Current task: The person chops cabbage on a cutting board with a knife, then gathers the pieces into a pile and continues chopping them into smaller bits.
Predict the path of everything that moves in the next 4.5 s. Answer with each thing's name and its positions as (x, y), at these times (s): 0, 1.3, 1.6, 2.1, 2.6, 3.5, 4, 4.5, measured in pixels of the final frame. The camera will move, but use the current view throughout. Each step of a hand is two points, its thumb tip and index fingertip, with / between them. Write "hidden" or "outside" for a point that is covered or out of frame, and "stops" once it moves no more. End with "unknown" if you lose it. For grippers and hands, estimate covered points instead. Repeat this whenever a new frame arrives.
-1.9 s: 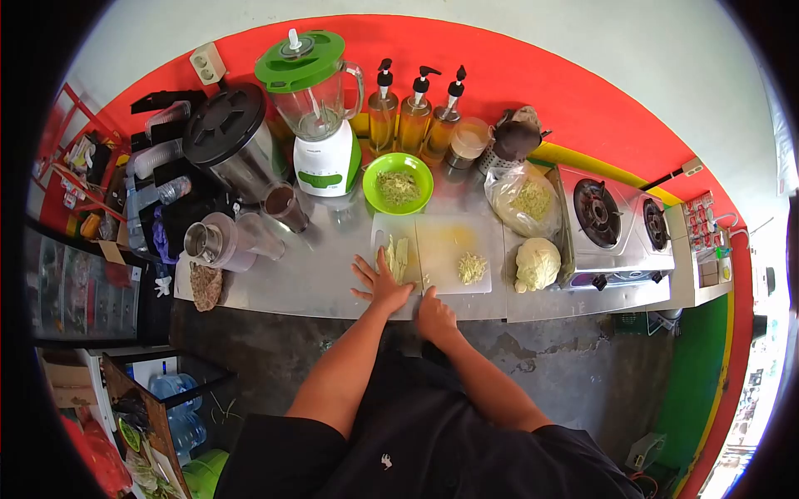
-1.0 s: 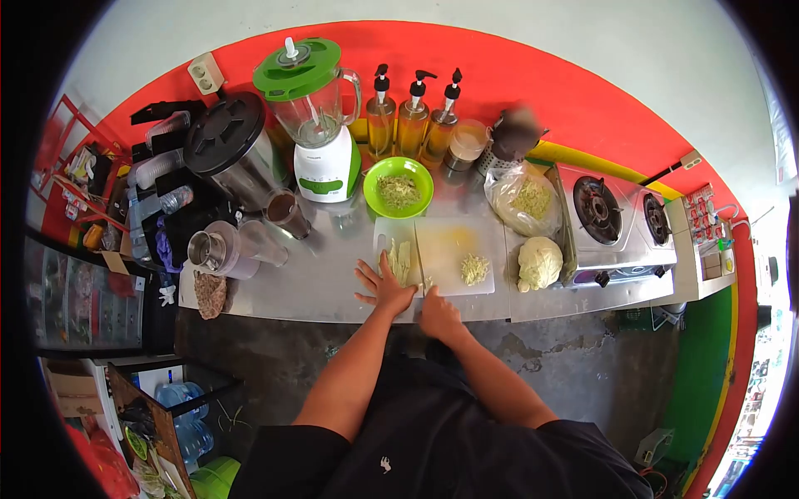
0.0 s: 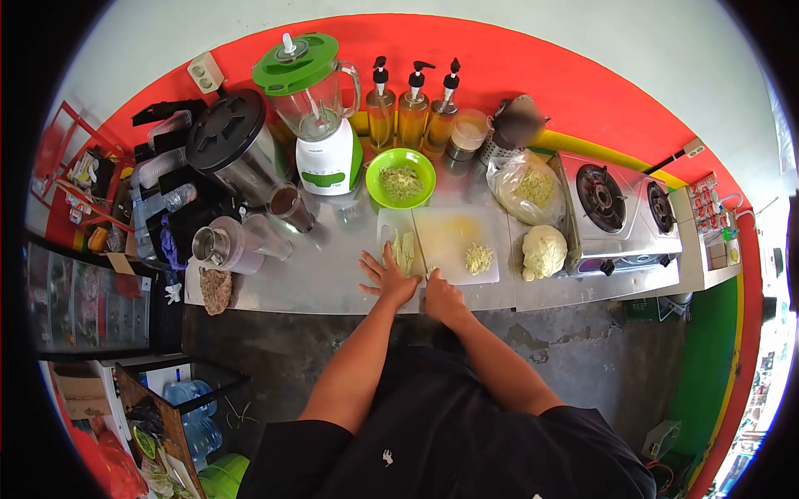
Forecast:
kitchen knife: (419, 247) (423, 258) (421, 255) (420, 252) (424, 254) (462, 248) (473, 253) (465, 256)
left hand: (422, 275)/(384, 240) (420, 277)/(384, 241) (421, 277)/(384, 241) (422, 277)/(384, 241) (420, 279)/(384, 242) (409, 279)/(408, 261) (413, 261)/(411, 253) (429, 240)/(427, 239)
right hand: (431, 293)/(438, 277) (426, 308)/(438, 294) (425, 308)/(437, 293) (426, 301)/(435, 287) (426, 304)/(438, 290) (471, 296)/(479, 280) (480, 295)/(487, 280) (476, 303)/(480, 284)

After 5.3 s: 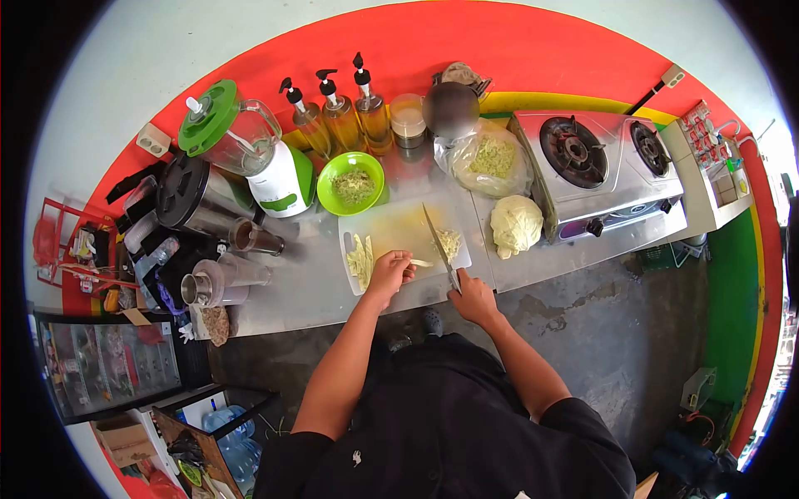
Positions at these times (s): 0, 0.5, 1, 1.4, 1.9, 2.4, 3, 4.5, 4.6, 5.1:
kitchen knife: (439, 245) (426, 251) (422, 247) (424, 246) (421, 249) (418, 244) (418, 248) (413, 244) stops
left hand: (408, 258)/(413, 255) (404, 274)/(410, 257) (417, 282)/(421, 264) (405, 267)/(403, 261) (411, 284)/(417, 264) stops
right hand: (455, 289)/(459, 271) (441, 294)/(446, 275) (442, 290)/(447, 276) (443, 289)/(448, 269) (440, 291)/(444, 269) (436, 282)/(441, 266) (435, 289)/(441, 271) (432, 290)/(437, 269) (429, 290)/(436, 271) (423, 287)/(433, 265)

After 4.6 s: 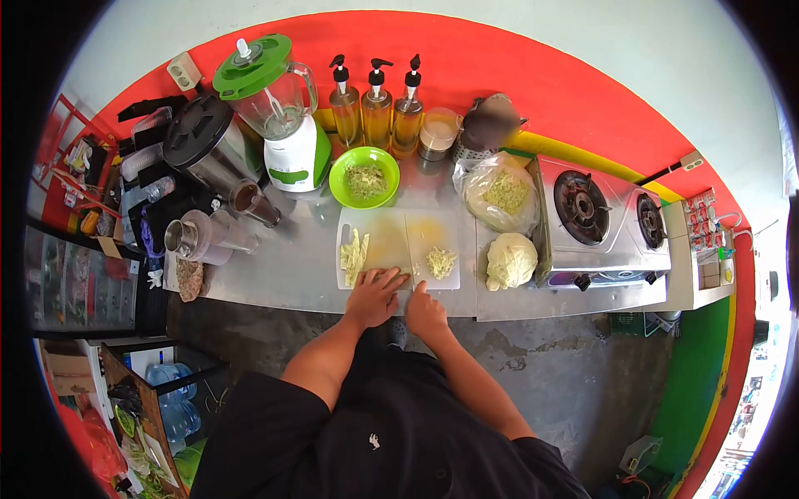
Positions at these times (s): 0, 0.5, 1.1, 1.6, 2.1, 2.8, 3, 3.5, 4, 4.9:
left hand: (396, 295)/(406, 274) (395, 295)/(402, 271) (394, 294)/(401, 271) (395, 295)/(402, 272) (395, 294)/(402, 272) (395, 295)/(402, 272) (396, 295)/(403, 271) (399, 291)/(405, 272) (403, 274)/(405, 270) (400, 270)/(402, 263)

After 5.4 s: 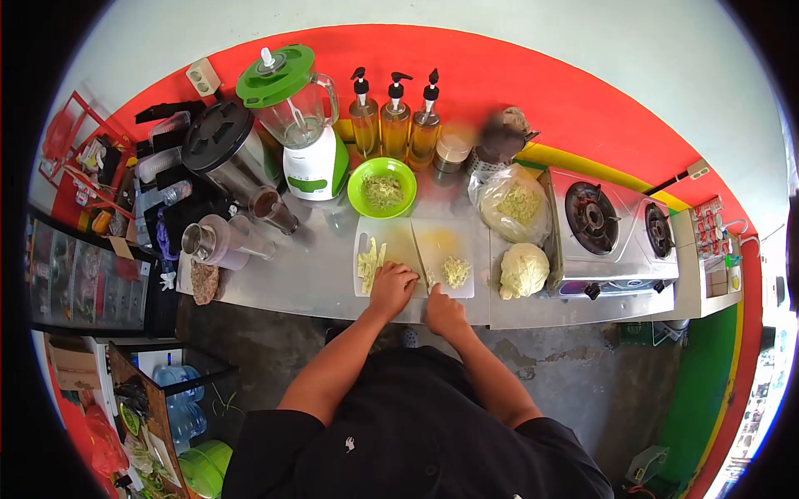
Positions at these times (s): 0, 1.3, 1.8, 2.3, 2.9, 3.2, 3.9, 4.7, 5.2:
right hand: (432, 306)/(440, 292) (432, 308)/(438, 293) (432, 308)/(438, 295) (428, 307)/(434, 293) (426, 315)/(434, 296) (425, 317)/(432, 300) (423, 308)/(429, 293) (420, 300)/(426, 287) (418, 310)/(424, 296)

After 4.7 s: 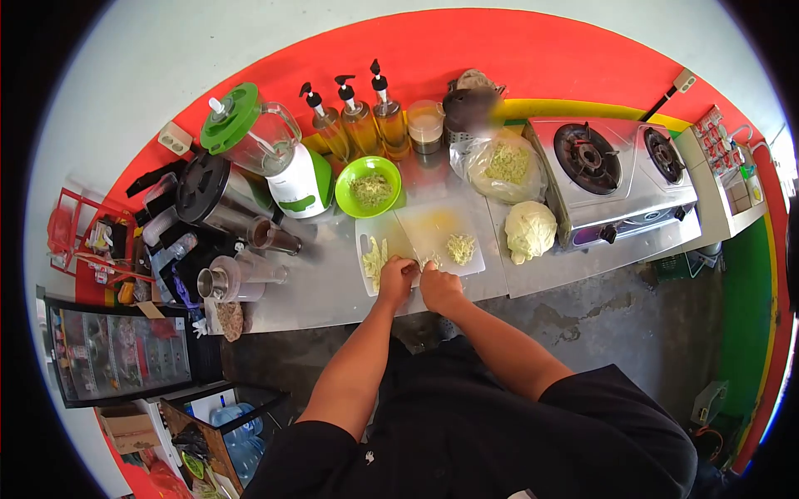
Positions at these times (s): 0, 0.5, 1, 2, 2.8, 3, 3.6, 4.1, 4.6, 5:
kitchen knife: (411, 245) (413, 251) (430, 247) (431, 251) (423, 258) (419, 254) (419, 256) (418, 259) (415, 252) (414, 253)
left hand: (417, 270)/(416, 264) (417, 270)/(414, 264) (416, 273)/(417, 267) (421, 278)/(426, 270) (414, 275)/(415, 270) (413, 276)/(400, 256) (413, 278)/(351, 269) (414, 279)/(351, 269) unknown
right hand: (430, 285)/(433, 271) (431, 296)/(434, 280) (445, 286)/(449, 275) (444, 290)/(453, 278) (441, 299)/(444, 281) (438, 294)/(442, 276) (434, 306)/(440, 283) (431, 306)/(438, 287) (425, 300)/(436, 282) (408, 316)/(432, 284)

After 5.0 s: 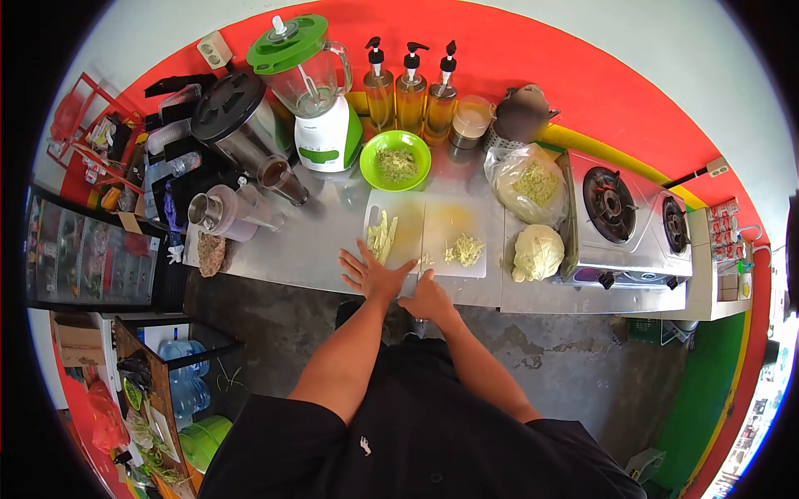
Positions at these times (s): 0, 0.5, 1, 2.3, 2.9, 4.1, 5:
right hand: (399, 301)/(431, 276) (406, 276)/(429, 268) (419, 283)/(434, 271) stops

